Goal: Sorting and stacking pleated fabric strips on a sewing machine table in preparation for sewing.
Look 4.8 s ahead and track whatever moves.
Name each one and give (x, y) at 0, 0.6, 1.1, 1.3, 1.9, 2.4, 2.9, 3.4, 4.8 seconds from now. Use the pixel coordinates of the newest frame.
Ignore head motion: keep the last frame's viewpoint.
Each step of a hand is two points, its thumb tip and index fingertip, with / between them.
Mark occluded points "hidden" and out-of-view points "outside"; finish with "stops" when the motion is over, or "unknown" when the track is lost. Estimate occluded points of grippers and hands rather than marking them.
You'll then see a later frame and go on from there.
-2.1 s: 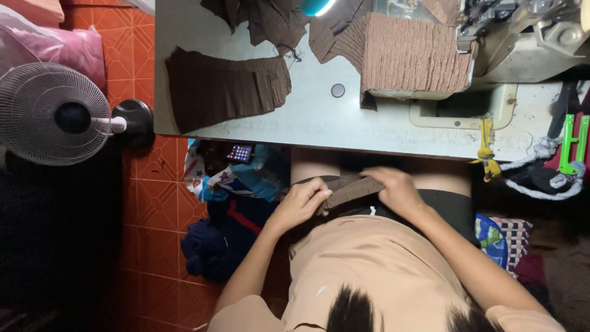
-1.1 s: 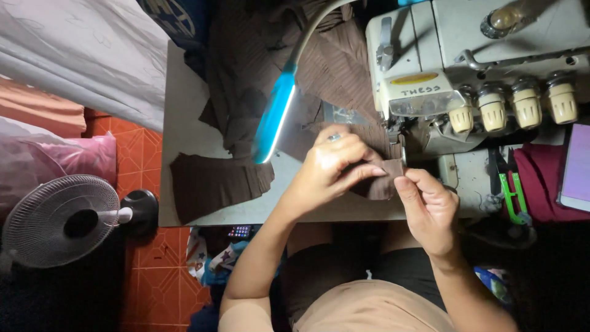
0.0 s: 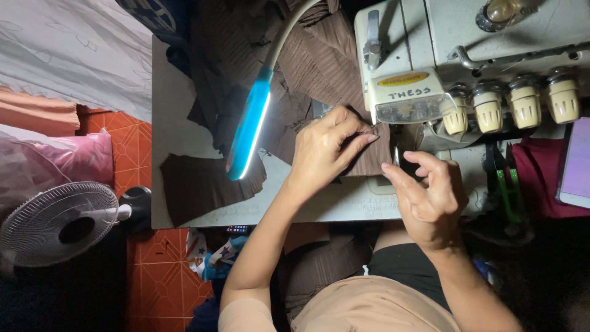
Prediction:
long brown pleated fabric strip: (366, 159) (333, 146) (329, 141) (335, 131) (350, 118) (338, 111) stops
brown pleated fabric panel: (284, 143) (302, 146) (294, 146) (289, 143) hidden hidden hidden hidden hidden
brown pleated fabric panel: (208, 186) (208, 186) (208, 186) (208, 186) (208, 186) (204, 179) (292, 252) (325, 163) (314, 178)
left hand: (374, 135)/(367, 134) (368, 164)/(381, 152) (362, 187)/(379, 160) (358, 177)/(376, 155) (325, 124)/(345, 111) (242, 197)/(231, 189) (317, 242)/(323, 239) (294, 135)/(280, 115) (313, 273)/(307, 275)
right hand: (392, 168)/(386, 164) (392, 188)/(382, 190) (399, 171)/(385, 172) (385, 164)/(382, 158) (395, 193)/(391, 183) (366, 208)/(364, 208) (322, 270)/(331, 200) (380, 169)/(394, 140) (314, 282)/(313, 263)

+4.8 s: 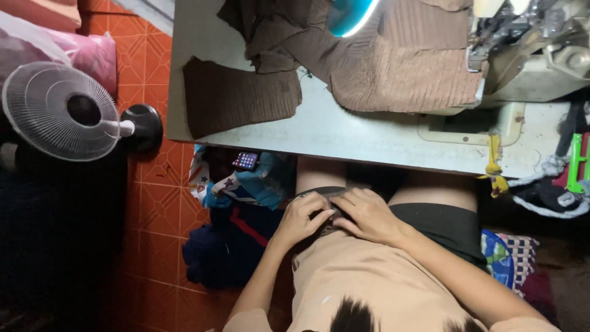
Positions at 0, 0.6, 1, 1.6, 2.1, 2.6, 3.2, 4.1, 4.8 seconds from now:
brown pleated fabric panel: (396, 77) (396, 77) (396, 77) (396, 77) (396, 77) (396, 77) (378, 48) (385, 77) (368, 75)
long brown pleated fabric strip: (330, 214) (363, 231) (372, 64) (460, 75) (462, 88) (462, 83) (455, 95) (442, 81) (439, 68)
left hand: (334, 211)/(327, 212) (286, 218)/(292, 205) (226, 3)/outside (449, 62)/(437, 66) (469, 70)/(447, 68) (477, 59)/(461, 61) (484, 85)/(473, 82) (457, 98)/(489, 69) (435, 127)/(476, 89)
right hand: (333, 220)/(334, 202) (468, 249)/(442, 234) (500, 93)/(489, 75) (516, 124)/(511, 112) (491, 122)/(508, 108) (480, 108)/(475, 100) (477, 128)/(461, 123) (504, 115)/(481, 114) (519, 98)/(488, 97)

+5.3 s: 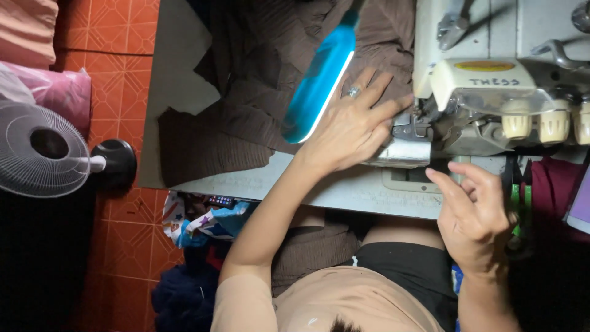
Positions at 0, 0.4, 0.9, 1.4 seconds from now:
brown pleated fabric panel: (318, 118) (321, 132) stops
brown pleated fabric panel: (212, 148) (212, 148) (213, 142) (246, 114)
left hand: (384, 122)/(408, 100) (272, 135)/(260, 125) (201, 142)/(203, 147) (262, 141)/(271, 140)
right hand: (463, 172)/(430, 172) (403, 221)/(387, 220) (368, 228)/(355, 224) (363, 233)/(349, 232)

